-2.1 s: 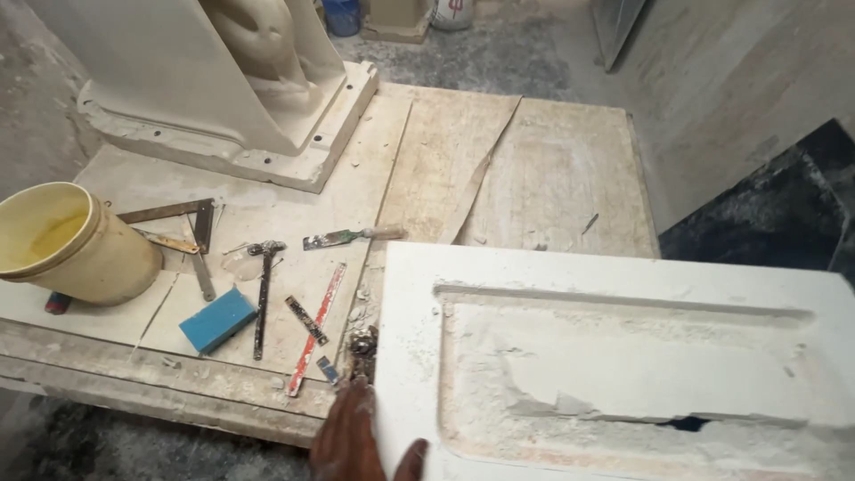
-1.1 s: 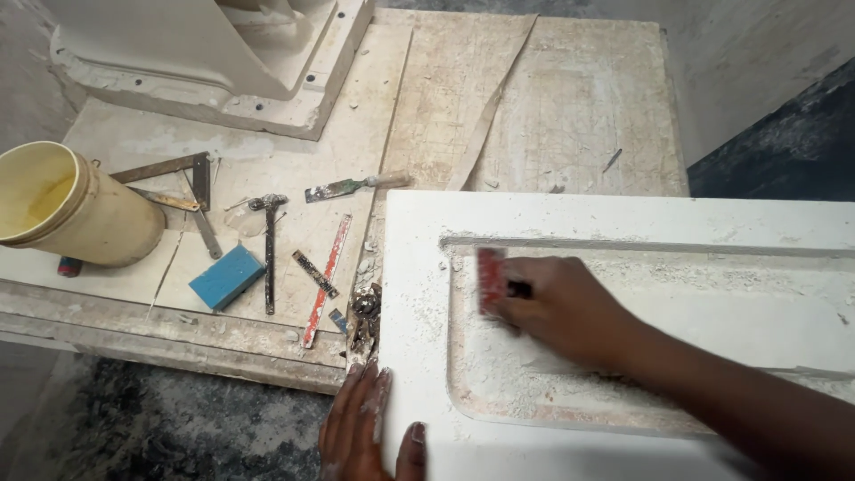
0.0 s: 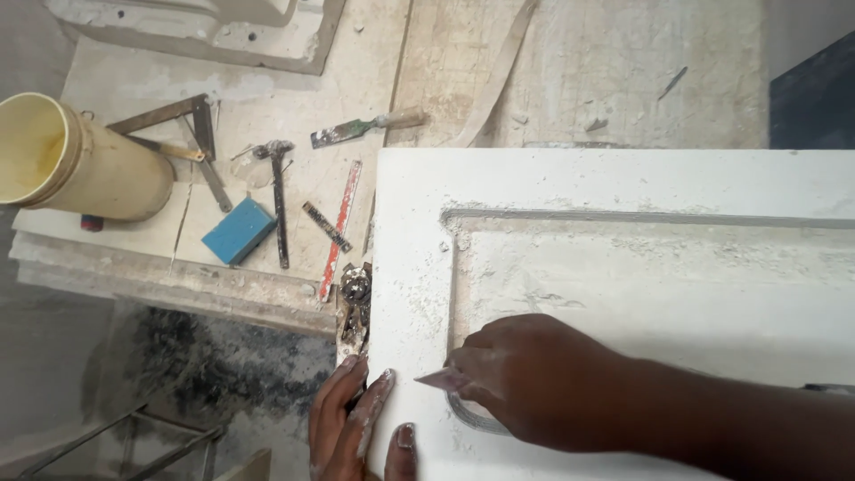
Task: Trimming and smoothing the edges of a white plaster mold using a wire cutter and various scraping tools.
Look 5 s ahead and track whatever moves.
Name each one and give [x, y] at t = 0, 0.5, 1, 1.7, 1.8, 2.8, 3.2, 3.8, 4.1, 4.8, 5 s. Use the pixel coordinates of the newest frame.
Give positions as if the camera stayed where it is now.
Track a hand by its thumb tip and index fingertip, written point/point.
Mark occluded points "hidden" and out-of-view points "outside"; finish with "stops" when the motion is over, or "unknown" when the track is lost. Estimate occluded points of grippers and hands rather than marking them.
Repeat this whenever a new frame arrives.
short red scraper blade: [441, 379] [464, 430] [475, 437] [456, 426] [478, 442] [484, 436] [596, 477] outside outside outside [566, 428]
left hand: [396, 419]/[384, 380] [398, 421]/[385, 384] [390, 424]/[382, 390] [402, 429]/[392, 394] [395, 430]/[386, 396] [418, 417]/[410, 388] [415, 434]/[401, 397] [414, 442]/[396, 400] stops
right hand: [459, 415]/[463, 404] [491, 411]/[489, 418] [496, 408]/[500, 413] [505, 407]/[494, 413] [516, 409]/[499, 422] [531, 414]/[526, 414] [598, 450]/outside [674, 477]/[686, 460] outside outside/[706, 469] [621, 414]/[568, 444]

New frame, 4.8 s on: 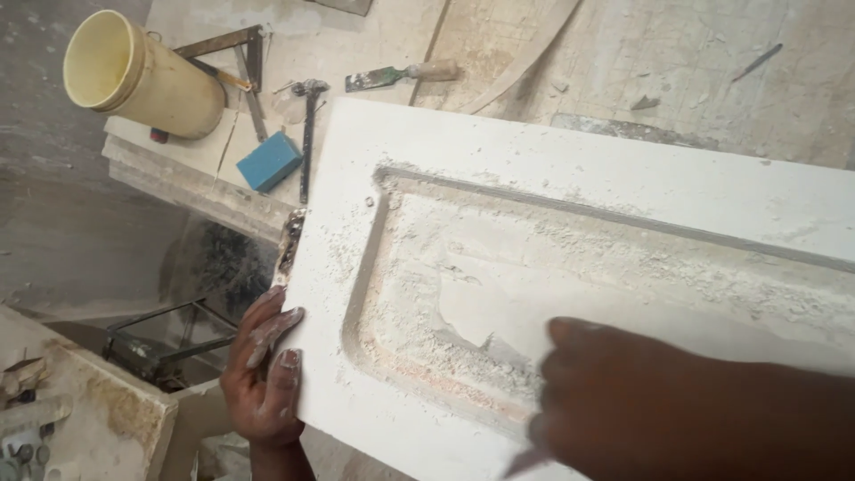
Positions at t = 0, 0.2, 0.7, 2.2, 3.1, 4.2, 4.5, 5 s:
short red scraper blade: [528, 460] [428, 372] [627, 472] [575, 453] outside outside outside outside
left hand: [289, 349]/[293, 314] [294, 349]/[299, 312] [312, 343]/[311, 316] [302, 351]/[298, 319] [402, 336]/[414, 325] [413, 257]/[430, 244] [382, 100]/[395, 70] [400, 153]/[403, 149]
right hand: [553, 469]/[560, 446] [483, 372]/[430, 386] outside/[698, 477] [649, 465]/[600, 458] outside outside outside [786, 194]/[799, 218]

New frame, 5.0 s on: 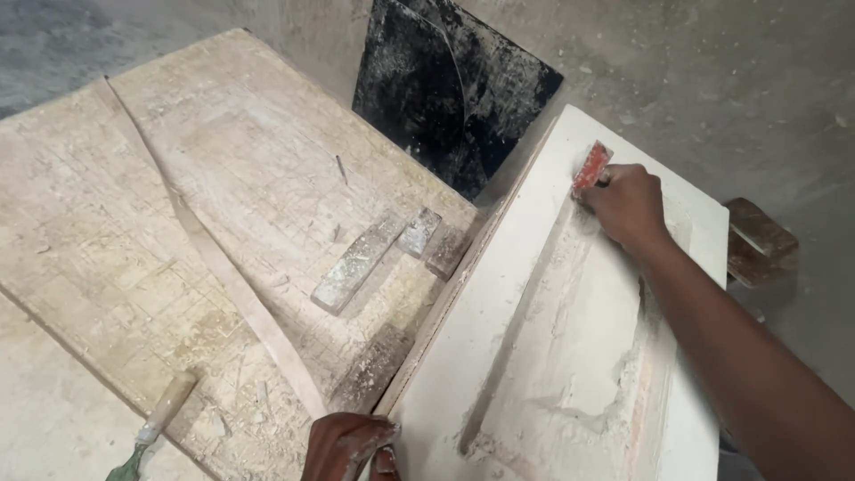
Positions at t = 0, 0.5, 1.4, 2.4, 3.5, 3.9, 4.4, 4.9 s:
short red scraper blade: [590, 168] [548, 244] [467, 417] [498, 386] outside outside outside outside
left hand: [378, 442]/[384, 432] [371, 442]/[384, 423] [366, 450]/[375, 433] [384, 450]/[388, 430] outside outside outside outside
right hand: [577, 193]/[586, 196] [538, 271]/[544, 283] [458, 432]/[461, 427] [482, 400]/[490, 397] unknown

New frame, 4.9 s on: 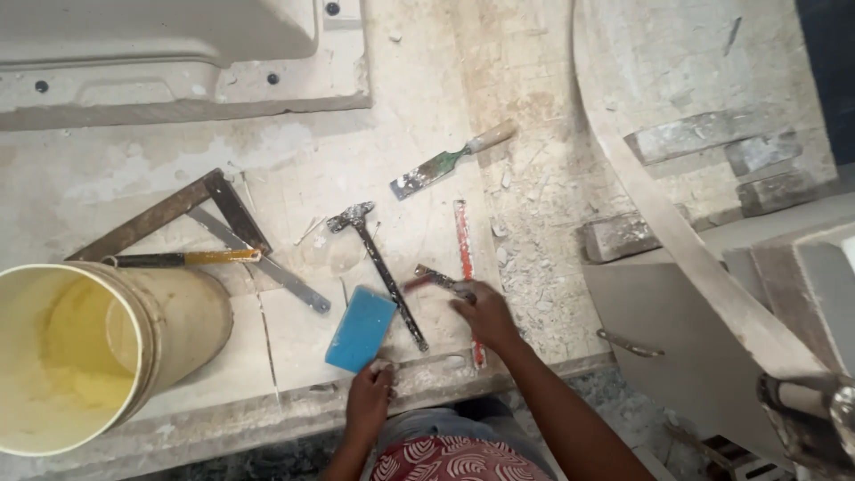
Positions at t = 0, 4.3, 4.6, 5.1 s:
dark plaster-speckled scraper blade: [446, 283] outside outside outside
right hand: [455, 305]/[460, 299] outside outside outside

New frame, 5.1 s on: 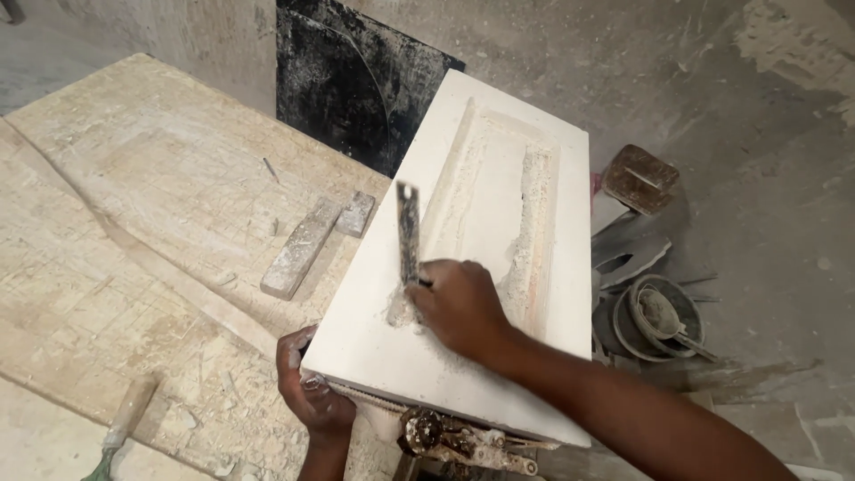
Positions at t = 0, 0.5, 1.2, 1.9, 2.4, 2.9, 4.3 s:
dark plaster-speckled scraper blade: [407, 234] [390, 268] [377, 285] [423, 224] [436, 150] [470, 77] [473, 56]
left hand: [298, 378]/[319, 333] [313, 397]/[325, 336] [293, 414]/[277, 392] [322, 374]/[307, 361] [356, 327]/[348, 321] [336, 335]/[330, 327] [328, 375]/[317, 366]
right hand: [412, 287]/[422, 302] [409, 319]/[424, 318] [423, 322]/[432, 306] [443, 274]/[451, 272] [449, 195]/[452, 180] [470, 129]/[484, 122] [473, 105]/[482, 106]

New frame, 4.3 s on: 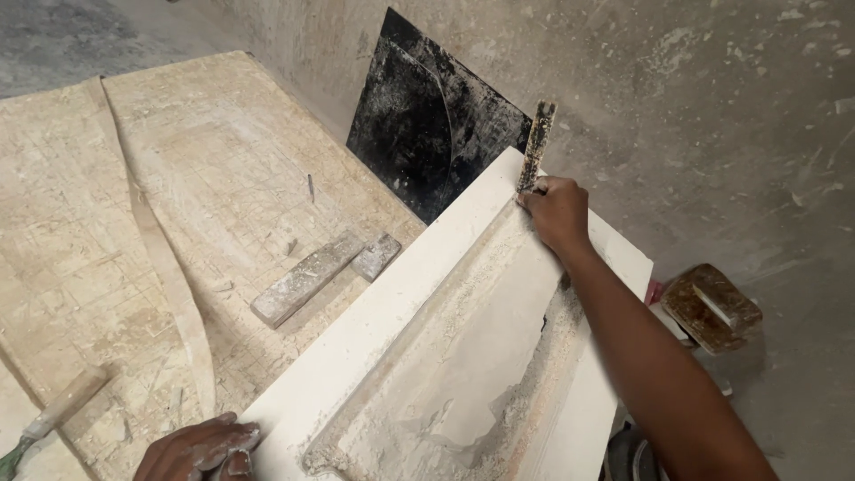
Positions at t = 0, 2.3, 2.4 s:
dark plaster-speckled scraper blade: [536, 148] [322, 414] [322, 441]
left hand: [244, 445]/[237, 430] outside outside
right hand: [519, 198]/[529, 202] [354, 440]/[372, 422] [353, 449]/[359, 428]

